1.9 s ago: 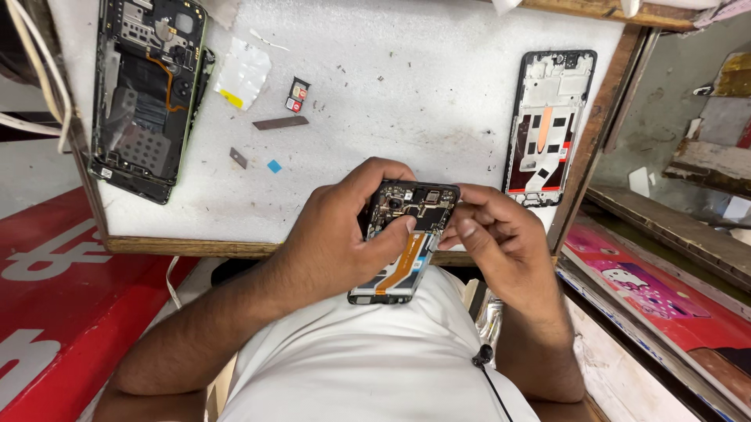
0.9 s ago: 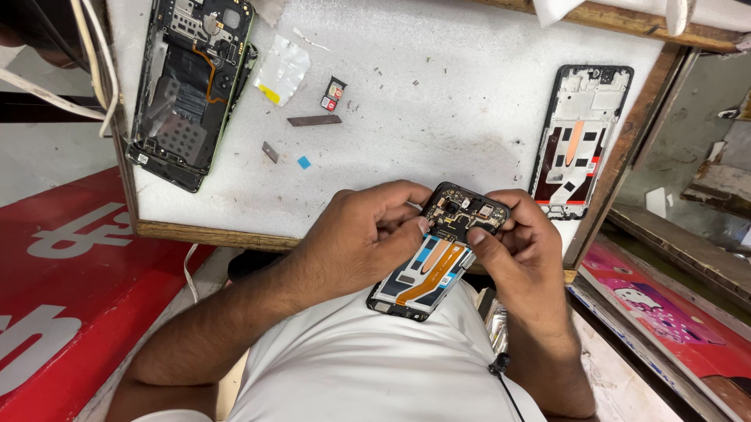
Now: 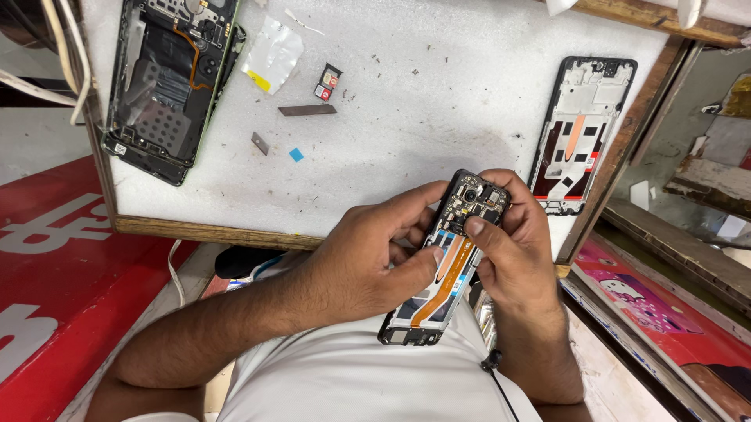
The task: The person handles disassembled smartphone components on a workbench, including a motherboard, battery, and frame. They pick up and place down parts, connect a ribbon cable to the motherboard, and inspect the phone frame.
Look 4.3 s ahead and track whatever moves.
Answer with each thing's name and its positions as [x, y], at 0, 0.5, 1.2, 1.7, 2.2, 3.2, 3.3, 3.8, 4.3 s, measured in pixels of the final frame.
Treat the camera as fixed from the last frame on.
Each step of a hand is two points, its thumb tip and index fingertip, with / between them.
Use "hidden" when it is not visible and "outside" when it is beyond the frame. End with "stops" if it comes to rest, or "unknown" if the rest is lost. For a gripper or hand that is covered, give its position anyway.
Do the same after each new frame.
opened phone with motherboard and orange ribbon cable: [446, 258] [443, 244] [424, 235] [426, 236] [424, 245] [420, 253] stops
left hand: [437, 258]/[454, 182] [439, 244]/[440, 204] [431, 213]/[429, 185] [430, 219]/[426, 187] [424, 231]/[418, 203] [443, 255]/[433, 182] [445, 255]/[434, 180] [439, 254]/[431, 179] [439, 255]/[435, 191]
right hand: [470, 219]/[475, 186] [462, 232]/[475, 209] [498, 225]/[475, 176] [470, 245]/[477, 173] [461, 249]/[462, 191] [451, 258]/[460, 212] stops

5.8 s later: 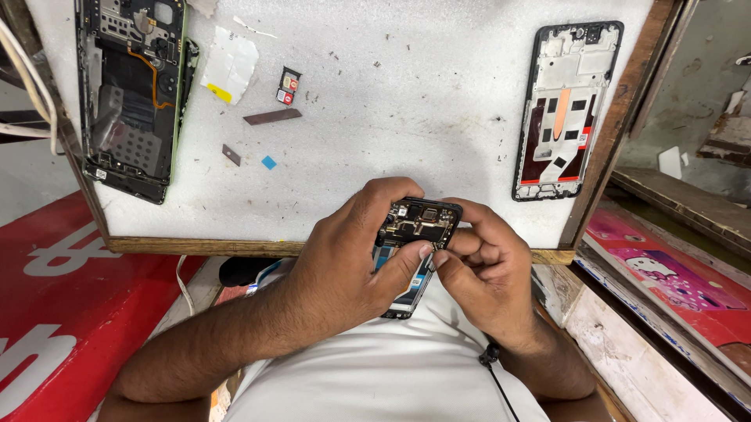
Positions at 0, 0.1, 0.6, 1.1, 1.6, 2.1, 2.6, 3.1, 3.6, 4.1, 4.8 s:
left hand: [426, 248]/[416, 191] [424, 250]/[415, 194] [425, 249]/[414, 193] [425, 249]/[414, 193] [426, 249]/[415, 190] [422, 242]/[414, 180] [424, 233]/[435, 208] [414, 233]/[427, 216] [418, 237]/[434, 211] [420, 230]/[431, 208] [423, 231]/[435, 206]
right hand: [441, 251]/[441, 205] [441, 254]/[441, 207] [444, 249]/[442, 208] [447, 241]/[442, 212] [452, 241]/[440, 206] [451, 251]/[437, 201] [442, 256]/[433, 196] [436, 248]/[430, 197] [439, 242]/[426, 210] [438, 245]/[427, 214] [440, 240]/[426, 220]

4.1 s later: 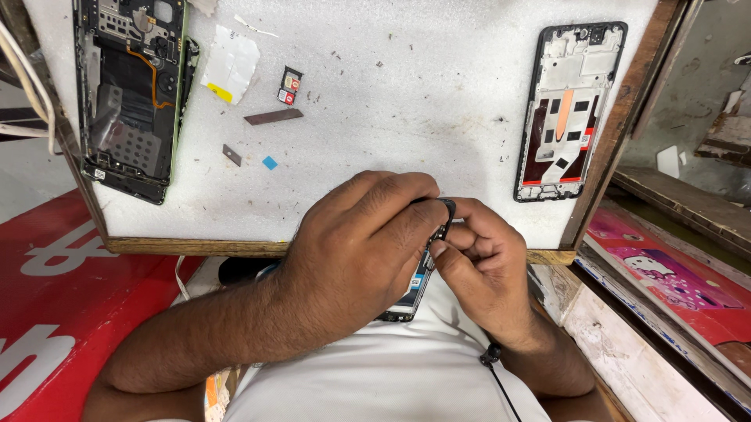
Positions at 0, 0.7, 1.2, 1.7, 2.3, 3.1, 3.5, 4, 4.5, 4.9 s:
opened phone with motherboard and orange ribbon cable: [410, 259] [411, 259] [398, 265] [398, 269] [398, 268] [396, 269] [390, 270] [388, 269] [386, 268] [385, 263]
left hand: [424, 229]/[436, 208] [428, 230]/[441, 206] [433, 226]/[430, 197] [426, 236]/[423, 208] [428, 230]/[421, 210] [425, 236]/[421, 215] [426, 235]/[414, 214] [418, 230]/[409, 215] [419, 225]/[410, 214] [402, 232]/[427, 210]
right hand: [442, 245]/[431, 213] [443, 240]/[429, 219] [435, 242]/[421, 225] [427, 246]/[419, 219] [427, 239]/[416, 223] [426, 240]/[418, 229] [423, 237]/[414, 228] [419, 234]/[409, 227] [415, 232]/[405, 225] [419, 225]/[407, 217]

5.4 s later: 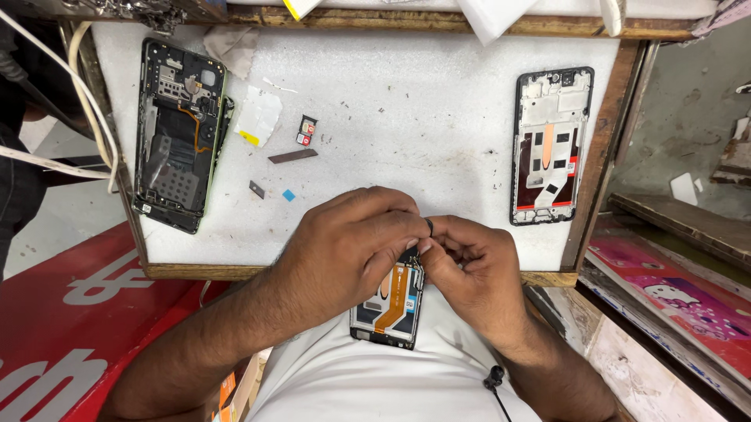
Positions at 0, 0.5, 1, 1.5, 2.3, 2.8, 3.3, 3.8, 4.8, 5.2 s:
opened phone with motherboard and orange ribbon cable: [388, 280] [387, 280] [389, 277] [391, 277] [393, 280] [394, 280] [392, 283] [392, 291] [392, 280] [410, 259]
left hand: [411, 240]/[416, 228] [417, 241]/[413, 222] [412, 237]/[410, 226] [413, 237]/[407, 226] [411, 241]/[405, 234] [415, 243]/[404, 233] [415, 245]/[401, 238] [416, 251]/[402, 240] [407, 226]/[397, 166] [386, 236]/[391, 183]
right hand: [424, 241]/[410, 232] [422, 247]/[409, 237] [419, 252]/[409, 241] [420, 248]/[409, 241] [415, 253]/[405, 243] [417, 252]/[405, 242] [420, 253]/[406, 244] [420, 259]/[407, 250] [449, 221]/[430, 218] [470, 204]/[449, 191]

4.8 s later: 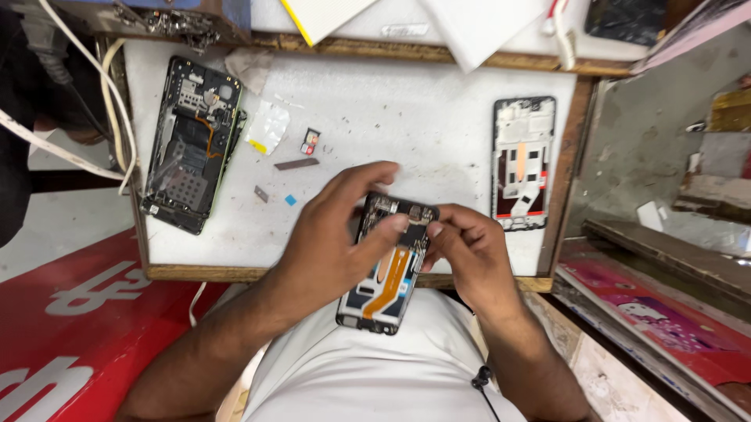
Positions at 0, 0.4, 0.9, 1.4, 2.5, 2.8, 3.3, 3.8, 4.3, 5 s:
opened phone with motherboard and orange ribbon cable: [387, 263] [402, 241] [415, 222] [388, 169] [388, 161] stops
left hand: [399, 222]/[391, 170] [378, 237]/[383, 190] [379, 240]/[389, 203] [366, 192]/[367, 154] [356, 221]/[353, 203] [407, 196]/[410, 155] [410, 196]/[406, 152] [417, 209]/[406, 154] [415, 201]/[405, 153] [400, 201]/[388, 153]
right hand: [433, 226]/[417, 223] [452, 211]/[434, 199] [456, 205]/[448, 177] [564, 239]/[536, 246] [685, 307]/[668, 308] [680, 318]/[664, 317] [662, 327]/[645, 321] [431, 285]/[433, 265] [453, 218]/[468, 198] [458, 190]/[469, 170]

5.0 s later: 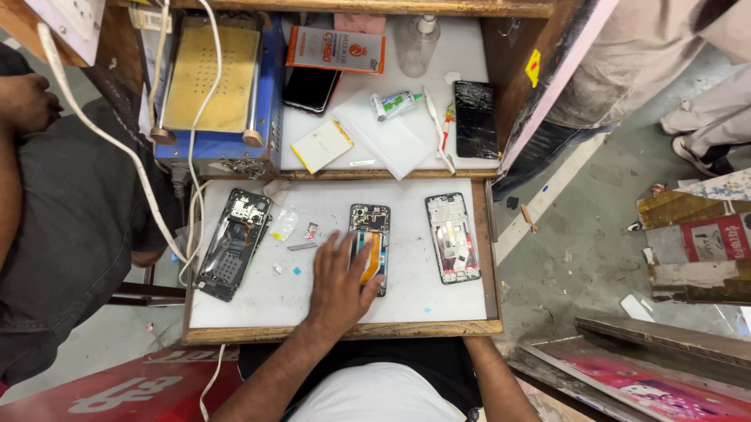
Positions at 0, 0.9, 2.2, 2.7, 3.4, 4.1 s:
left hand: [381, 279]/[367, 242] [333, 188]/[326, 154] [334, 276]/[334, 255] [352, 269]/[363, 230] [363, 213]/[354, 212] [367, 245]/[375, 190]
right hand: [437, 291]/[443, 274] [440, 293]/[442, 283] [450, 298]/[449, 295] [451, 297]/[449, 295] [488, 283]/[473, 281] [384, 265]/[389, 223]

